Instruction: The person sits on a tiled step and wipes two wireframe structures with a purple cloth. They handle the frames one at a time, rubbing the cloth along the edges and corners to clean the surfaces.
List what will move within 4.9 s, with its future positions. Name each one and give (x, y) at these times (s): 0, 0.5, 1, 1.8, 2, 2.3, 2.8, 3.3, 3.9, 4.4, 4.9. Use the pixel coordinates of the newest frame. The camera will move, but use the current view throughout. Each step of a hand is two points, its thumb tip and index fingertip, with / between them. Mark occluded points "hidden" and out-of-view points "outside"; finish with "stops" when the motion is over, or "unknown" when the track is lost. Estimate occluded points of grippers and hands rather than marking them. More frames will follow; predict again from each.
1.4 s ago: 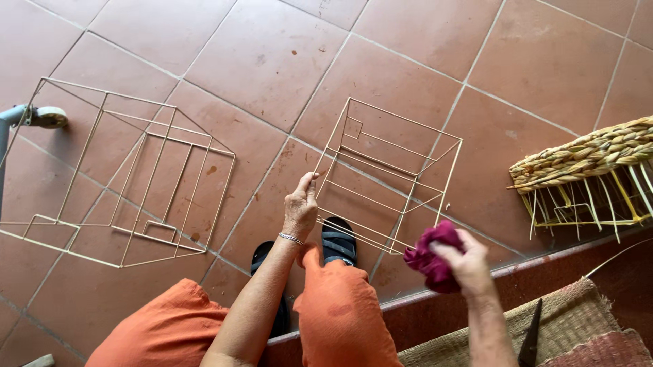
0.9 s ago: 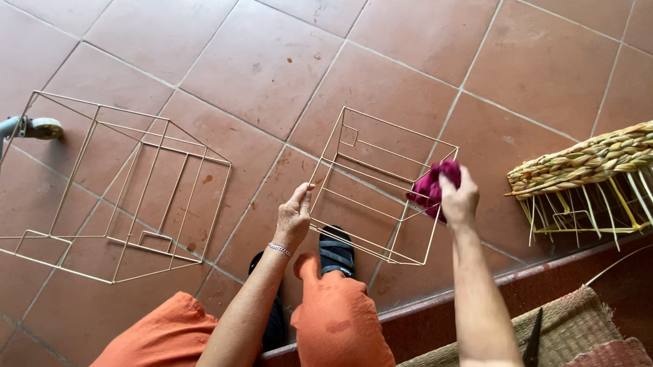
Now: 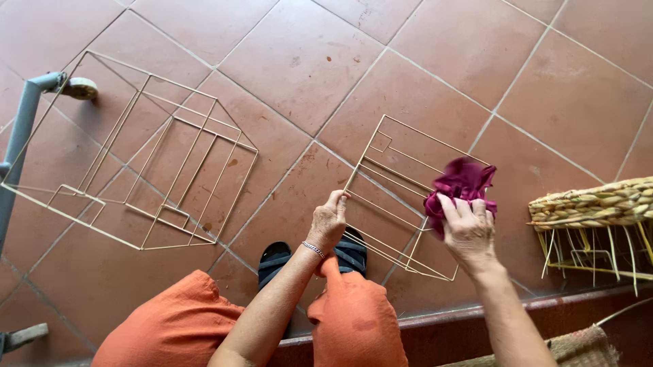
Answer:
purple cloth: (461, 191) (356, 180) (444, 217) (381, 163) (397, 145) (365, 155) (369, 157) (461, 149) (432, 133) (488, 153) (489, 172)
small gold wire frame: (413, 196) (413, 192) (415, 200) (422, 195) (422, 196) (423, 194) (419, 192) (416, 203) (416, 197) (421, 196) (419, 157)
left hand: (344, 198)/(347, 195) (342, 198)/(344, 194) (336, 191)/(346, 190) (351, 206)/(354, 191) (351, 206)/(355, 190) (351, 208)/(354, 191) (350, 208)/(352, 189) (351, 200)/(357, 192) (350, 189)/(354, 184) (351, 191)/(355, 185) (358, 159)/(359, 151)
right hand: (441, 218)/(443, 196) (366, 174)/(369, 164) (457, 202)/(451, 193) (389, 138)/(397, 144) (402, 132)/(414, 128) (368, 149)/(369, 140) (368, 156)/(370, 146) (462, 141)/(470, 132) (427, 136)/(425, 128) (486, 156)/(494, 148) (472, 184)/(473, 178)

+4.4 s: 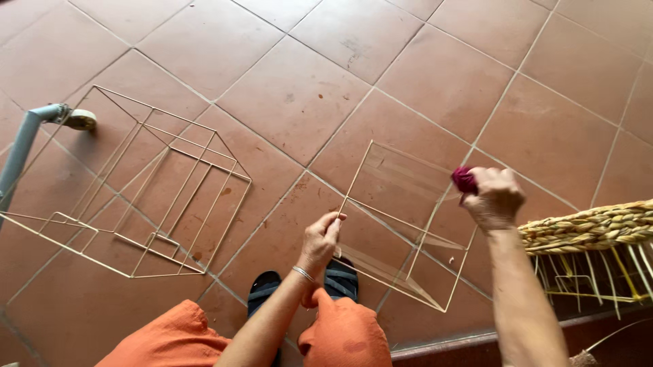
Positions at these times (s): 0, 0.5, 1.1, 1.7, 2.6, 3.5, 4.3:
purple cloth: (465, 180) (467, 199) (382, 231) (500, 241) (456, 211) (407, 205) (383, 200)
small gold wire frame: (406, 222) (403, 184) (415, 198) (413, 200) (394, 195) (414, 214) (409, 207)
left hand: (339, 219)/(343, 212) (345, 187)/(346, 179) (351, 219)/(353, 206) (356, 224)/(353, 213) (341, 218)/(341, 212) (351, 223)/(356, 230) (351, 225)/(352, 229)
right hand: (464, 183)/(470, 176) (453, 210)/(453, 205) (374, 239)/(371, 226) (494, 258)/(504, 250) (448, 220)/(456, 212) (401, 209)/(394, 195) (386, 204)/(383, 190)

